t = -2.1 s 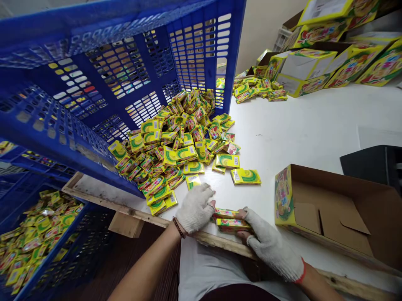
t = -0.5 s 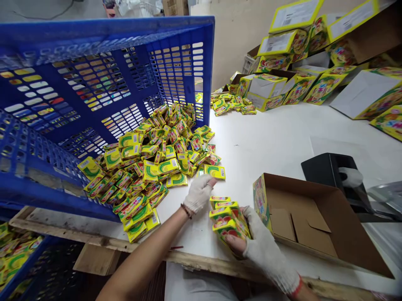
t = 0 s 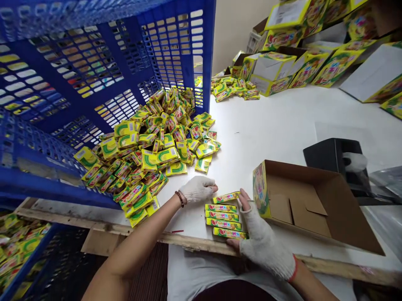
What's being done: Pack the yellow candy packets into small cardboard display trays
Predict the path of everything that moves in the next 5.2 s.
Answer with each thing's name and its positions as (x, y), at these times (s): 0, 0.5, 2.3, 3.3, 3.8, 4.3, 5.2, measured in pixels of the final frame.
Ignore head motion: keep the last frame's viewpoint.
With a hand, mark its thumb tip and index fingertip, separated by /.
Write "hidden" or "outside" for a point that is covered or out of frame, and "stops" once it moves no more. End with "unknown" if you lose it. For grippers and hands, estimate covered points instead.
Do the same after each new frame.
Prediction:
cardboard display tray: (308, 203) (308, 203) (308, 203) (272, 212) (271, 211) (272, 210) (281, 214)
stack of yellow candy packets: (224, 219) (218, 218) (258, 229) stops
yellow candy packet: (203, 164) (203, 164) hidden (298, 237) (294, 243) (284, 237) (292, 239)
left hand: (219, 188)/(214, 193) (205, 180)/(217, 183) unknown
right hand: (232, 230)/(238, 194) (222, 235)/(214, 203) (258, 196)/(246, 182) (295, 229)/(286, 231) (294, 247)/(281, 234) (285, 238)/(261, 223) (277, 190)/(268, 191)

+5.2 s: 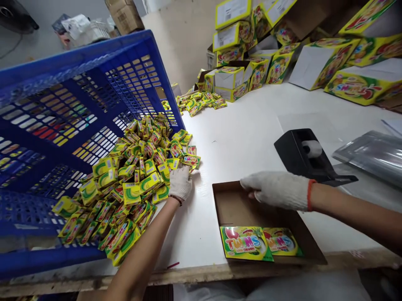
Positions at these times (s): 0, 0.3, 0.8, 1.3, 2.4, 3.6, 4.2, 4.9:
stack of yellow candy packets: hidden (203, 179) outside outside outside (238, 289) outside outside
left hand: (190, 176)/(192, 169) (204, 178)/(207, 172) outside outside outside/(245, 280) outside/(224, 254) outside outside
right hand: (254, 195)/(248, 197) (220, 171)/(215, 169) unknown

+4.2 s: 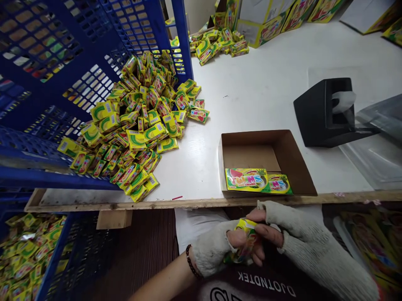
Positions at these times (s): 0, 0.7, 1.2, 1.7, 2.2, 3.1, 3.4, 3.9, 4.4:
stack of yellow candy packets: (245, 240) (238, 240) (231, 228) (236, 237) (228, 233) (199, 207) (197, 208) (199, 165) (193, 158)
left hand: (242, 235)/(261, 251) (226, 218)/(256, 236) (241, 233)/(229, 215) (231, 238)/(227, 245) (230, 242)/(226, 249) (172, 180)/(166, 169) (173, 166)/(171, 165) (185, 169)/(187, 150) (190, 159)/(187, 145)
right hand: (251, 221)/(249, 234) (250, 224)/(232, 218) (256, 226)/(239, 230) (235, 234)/(235, 243) (231, 230)/(236, 246) (202, 210)/(200, 198) (211, 209)/(201, 204) (204, 172)/(199, 171) unknown

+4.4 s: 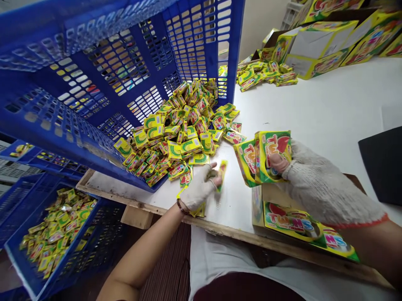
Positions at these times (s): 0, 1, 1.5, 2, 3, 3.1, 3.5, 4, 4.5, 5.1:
stack of yellow candy packets: (233, 182) (226, 165) (221, 225) (217, 202) (213, 210) (275, 200) (304, 191) (281, 201) stops
yellow candy packet: hidden hidden hidden hidden hidden hidden hidden hidden (241, 147) (337, 199)
left hand: (227, 181)/(223, 165) (211, 174)/(215, 173) (197, 192)/(194, 192) (213, 178)/(211, 187) (190, 169)/(208, 173) (228, 182)/(240, 186) (310, 259)/(308, 231) (268, 205)/(274, 188) (246, 154)/(234, 119) (290, 209)/(295, 195)

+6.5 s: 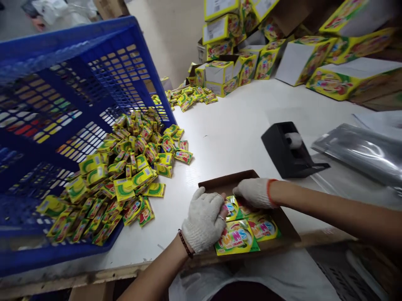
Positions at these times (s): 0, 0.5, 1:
left hand: (226, 211)/(228, 202) (172, 172)/(169, 165) (166, 183)/(162, 174)
right hand: (250, 205)/(248, 209) (193, 153)/(193, 151) (199, 164)/(197, 161)

